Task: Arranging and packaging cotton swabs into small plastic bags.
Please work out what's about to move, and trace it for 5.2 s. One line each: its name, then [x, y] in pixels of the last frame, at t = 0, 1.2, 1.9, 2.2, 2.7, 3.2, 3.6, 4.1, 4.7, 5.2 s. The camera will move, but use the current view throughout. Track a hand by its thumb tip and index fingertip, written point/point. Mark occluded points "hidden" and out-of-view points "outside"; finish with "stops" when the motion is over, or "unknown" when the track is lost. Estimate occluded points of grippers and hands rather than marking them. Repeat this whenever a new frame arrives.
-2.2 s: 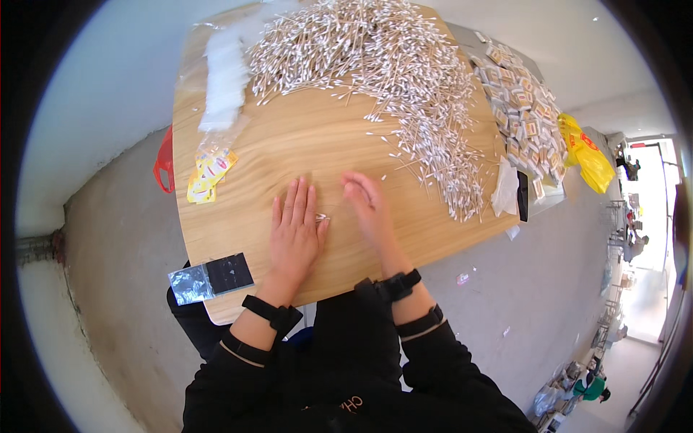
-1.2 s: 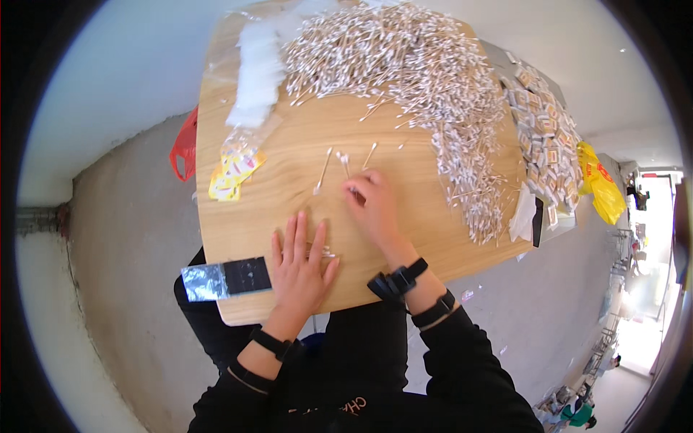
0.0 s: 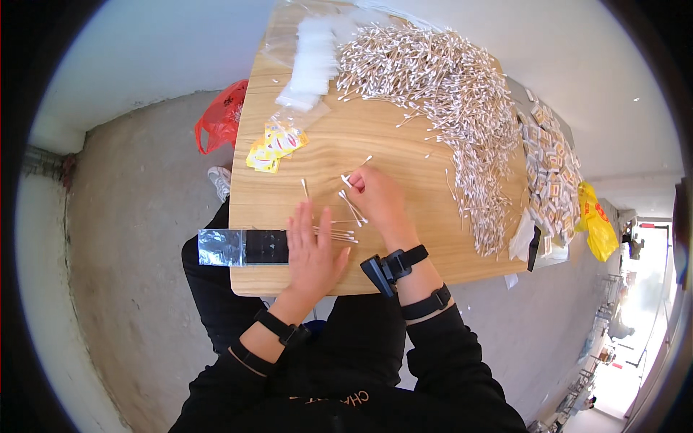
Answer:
small batch of cotton swabs: [334, 233] [336, 236] [340, 223] [343, 219] [344, 214] stops
loose handful of cotton swabs: hidden hidden hidden hidden hidden hidden hidden hidden [429, 80] [378, 139]
left hand: [346, 248]/[331, 211] [366, 269]/[351, 220] [362, 257]/[346, 200] [368, 252]/[356, 197] [365, 235]/[356, 193] [367, 231]/[357, 190] stops
right hand: [353, 188]/[355, 182] [376, 195]/[378, 183] [383, 187]/[387, 171] [367, 166]/[369, 157] [401, 124]/[410, 112] [419, 190]/[423, 182] [345, 143]/[350, 131] [450, 165]/[458, 157] [413, 89]/[432, 74] [388, 148]/[393, 142]

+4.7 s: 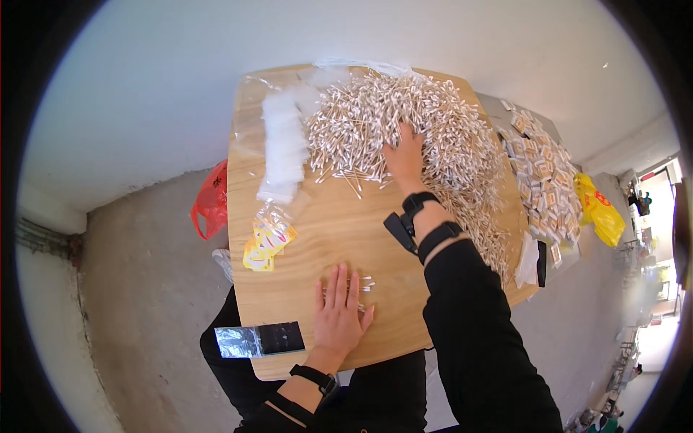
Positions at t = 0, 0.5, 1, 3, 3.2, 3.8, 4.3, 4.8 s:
small batch of cotton swabs: [348, 292] [347, 289] hidden [345, 290] [347, 288] [339, 314] [349, 317] [343, 321]
loose handful of cotton swabs: [401, 132] [362, 210] [367, 189] hidden hidden hidden hidden hidden
right hand: [387, 147]/[403, 124] [374, 218]/[378, 209] [362, 196]/[377, 173] [414, 237]/[420, 217] [385, 245]/[386, 223] [317, 274]/[309, 262] [389, 279]/[396, 262] [384, 267]/[385, 261]

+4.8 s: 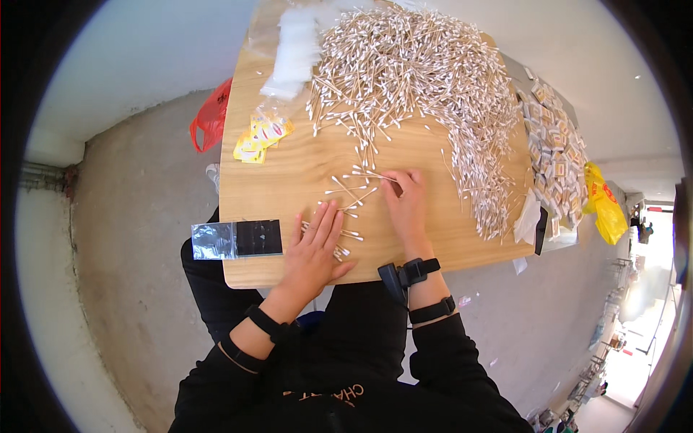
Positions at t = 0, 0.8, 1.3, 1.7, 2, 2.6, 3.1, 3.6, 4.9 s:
small batch of cotton swabs: [330, 233] [340, 217] [337, 229] [343, 223] [336, 233] [340, 236] [327, 236] stops
left hand: [352, 265]/[341, 212] [362, 262]/[342, 194] [350, 264]/[337, 207] [355, 266]/[346, 191] [349, 279]/[339, 203] [342, 280]/[338, 207] [349, 262]/[325, 205] [341, 266]/[315, 203] [345, 294]/[316, 224]
right hand: [382, 184]/[385, 177] [375, 202]/[375, 193] [399, 199]/[399, 194] [381, 194]/[376, 189] [390, 214]/[383, 205] [398, 221]/[389, 203] [379, 214]/[355, 192] [396, 221]/[379, 195] unknown

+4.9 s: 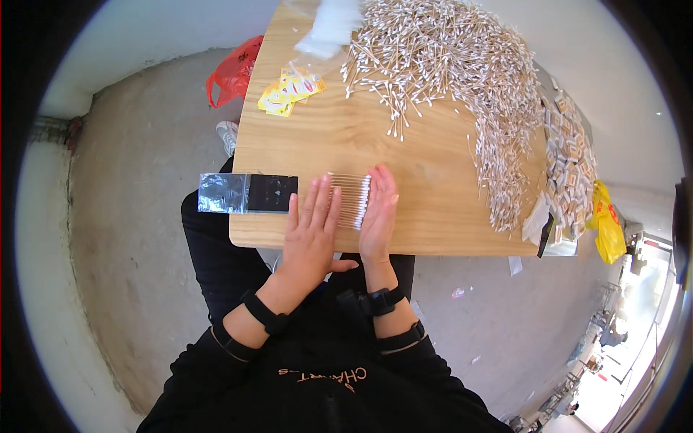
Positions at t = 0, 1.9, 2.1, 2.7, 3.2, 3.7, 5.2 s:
left hand: [352, 265]/[333, 188] [347, 264]/[326, 184] [348, 259]/[321, 176] [361, 254]/[344, 171] [361, 264]/[347, 181] [360, 260]/[348, 180] [354, 258]/[345, 188]

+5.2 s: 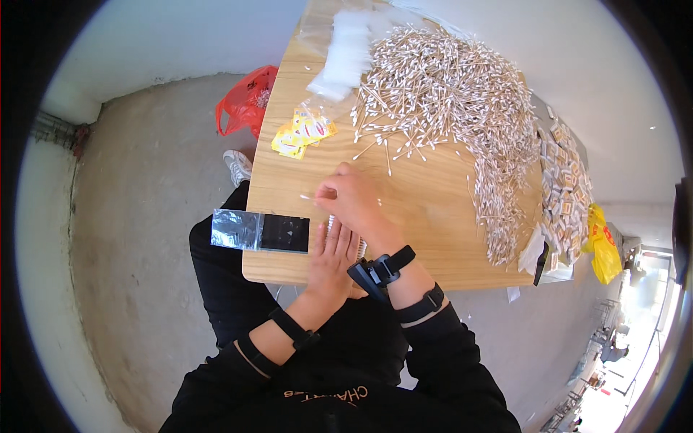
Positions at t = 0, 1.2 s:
left hand: [359, 293]/[352, 227] [365, 273]/[350, 195]
right hand: [321, 197]/[323, 190] [365, 197]/[367, 191]

